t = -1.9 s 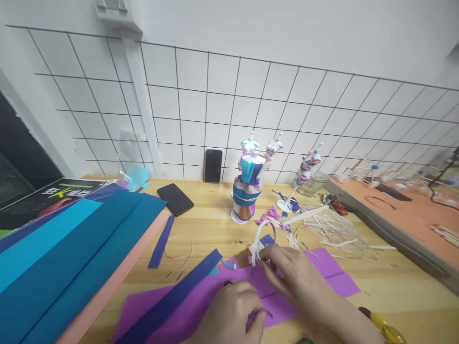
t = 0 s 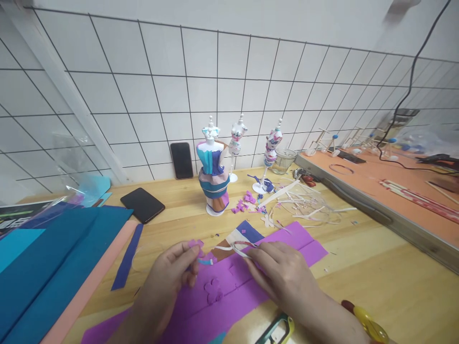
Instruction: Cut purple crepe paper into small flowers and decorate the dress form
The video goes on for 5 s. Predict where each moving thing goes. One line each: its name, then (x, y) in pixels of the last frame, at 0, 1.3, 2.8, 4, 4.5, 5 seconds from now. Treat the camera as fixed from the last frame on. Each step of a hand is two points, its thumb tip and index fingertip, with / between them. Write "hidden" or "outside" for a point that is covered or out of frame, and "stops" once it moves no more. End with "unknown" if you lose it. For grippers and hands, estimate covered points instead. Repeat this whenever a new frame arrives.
thin white tape roll: (244, 248) (231, 255) (226, 259) stops
black and yellow thread snips: (276, 331) (276, 331) (276, 331) (264, 343) (246, 339) (259, 269)
small purple crepe paper flower: (196, 247) (214, 262) (220, 269) (208, 259) stops
left hand: (204, 245)/(202, 256) (225, 264)/(224, 272) (231, 271)/(229, 281) (217, 260)/(215, 269) (214, 257)/(211, 267) (217, 259)/(215, 269)
right hand: (249, 259)/(246, 260) (242, 271)/(234, 254) (235, 272)/(231, 278) outside outside (242, 286)/(238, 280)

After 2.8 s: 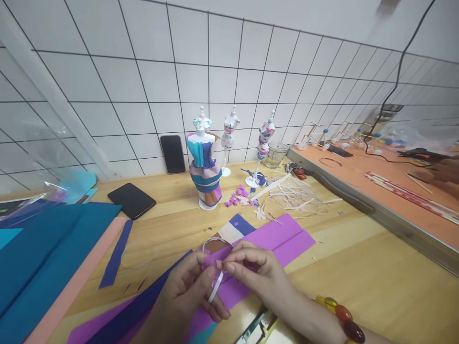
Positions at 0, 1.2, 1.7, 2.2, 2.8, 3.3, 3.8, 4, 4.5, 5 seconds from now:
black and yellow thread snips: (257, 328) (252, 331) (234, 329) (245, 262) (246, 275) (239, 287) (242, 284) (242, 283) (229, 255) (228, 269)
small purple crepe paper flower: (211, 262) (198, 253) (196, 251) (196, 253) (211, 266) (207, 263) (209, 265) (209, 264) (204, 261) (203, 259)
left hand: (222, 264)/(220, 274) (208, 253)/(206, 262) (204, 251)/(202, 260) (207, 253)/(205, 263) (220, 268)/(222, 280) (217, 263)/(219, 273) (219, 266)/(219, 277) (220, 266)/(218, 278) (217, 263)/(215, 272) (214, 261)/(211, 268)
right hand: (225, 264)/(221, 271) outside/(247, 342) outside (232, 278)/(229, 272) (228, 272)/(232, 285) (237, 289)/(227, 301) (237, 280)/(231, 291) (233, 279)/(232, 290) (231, 258)/(232, 284) (232, 273)/(225, 273)

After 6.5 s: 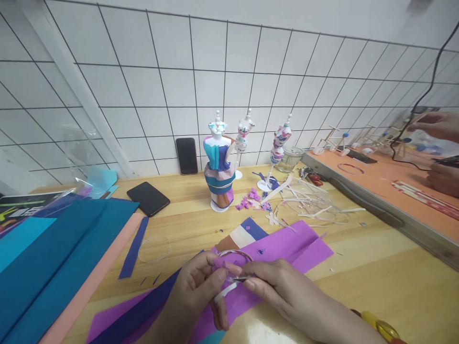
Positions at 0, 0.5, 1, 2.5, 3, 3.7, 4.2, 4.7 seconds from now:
thin white tape roll: (234, 263) (235, 268) (252, 251) (264, 271) (258, 259) stops
black and yellow thread snips: (244, 278) (257, 293) (262, 282) hidden hidden hidden hidden hidden
small purple crepe paper flower: (219, 264) (215, 257) (205, 253) (210, 258) (198, 275) (218, 231) (210, 209) (198, 197)
left hand: (232, 267)/(229, 273) (226, 260)/(224, 268) (217, 252)/(210, 264) (228, 268)/(215, 266) (217, 271)/(207, 280) (239, 230)/(225, 242) (233, 207)/(222, 218) (210, 195)/(211, 201)
right hand: (244, 280)/(233, 286) (245, 331)/(240, 299) (271, 284)/(263, 291) (268, 285)/(270, 298) (250, 272)/(239, 275) (251, 222)/(251, 240) (248, 221)/(236, 226) (240, 211)/(230, 196)

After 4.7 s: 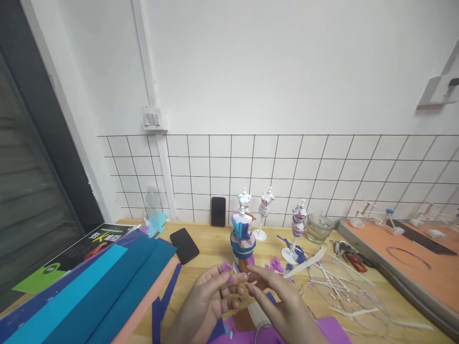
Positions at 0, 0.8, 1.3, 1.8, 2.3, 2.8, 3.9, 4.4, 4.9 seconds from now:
small purple crepe paper flower: (226, 269) (229, 273) (230, 275) (232, 275) (232, 277) (234, 277) (227, 268) (245, 284) (239, 287)
left hand: (233, 269)/(234, 273) (241, 277)/(238, 284) (242, 277)/(240, 286) (245, 278)/(242, 287) (246, 279)/(241, 287) (246, 279)/(242, 287) (238, 270)/(235, 276) (249, 282)/(244, 281) (238, 272)/(234, 265)
right hand: (252, 288)/(247, 273) (255, 286)/(249, 292) (252, 282)/(251, 292) (250, 275)/(246, 290) (247, 281)/(248, 289) (251, 285)/(248, 294) (253, 272)/(248, 275) (249, 275)/(249, 255) (245, 286)/(242, 261)

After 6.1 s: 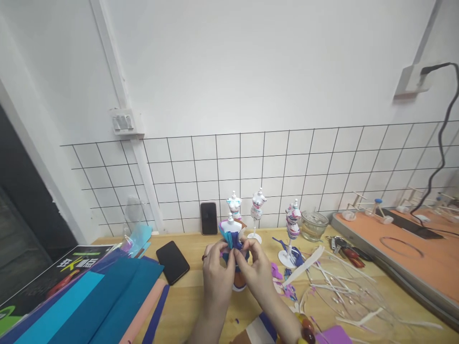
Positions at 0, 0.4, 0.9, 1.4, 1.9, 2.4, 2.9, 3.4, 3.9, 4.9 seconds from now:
small purple crepe paper flower: (232, 249) (231, 251) (227, 253) (228, 254) (229, 255) (227, 254) (225, 255) stops
left hand: (229, 250)/(229, 247) (228, 250)/(233, 251) (227, 252)/(229, 254) (230, 254)/(234, 256) (232, 253)/(234, 252) (231, 250)/(234, 251) (231, 250)/(235, 251) (231, 250)/(232, 249) (231, 250)/(235, 251) (231, 252)/(237, 249)
right hand: (238, 249)/(244, 254) (237, 250)/(235, 255) (237, 250)/(232, 247) (239, 248)/(234, 248) stops

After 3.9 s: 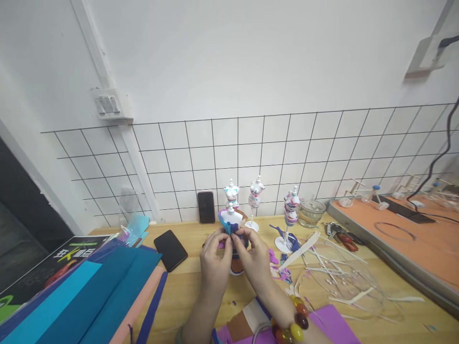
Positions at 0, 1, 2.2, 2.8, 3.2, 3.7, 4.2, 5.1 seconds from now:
left hand: (228, 238)/(232, 239) (228, 240)/(234, 237) (226, 243)/(230, 240) (225, 240)/(225, 231) (222, 239)/(222, 226) (227, 245)/(231, 232) (210, 247)/(218, 226) (209, 243)/(215, 224)
right hand: (237, 236)/(236, 236) (236, 235)/(235, 235) (238, 235)/(247, 234) (237, 235)/(244, 233) (237, 232)/(240, 230) (234, 237)/(243, 233) (233, 238)/(241, 234) (238, 238)/(246, 231)

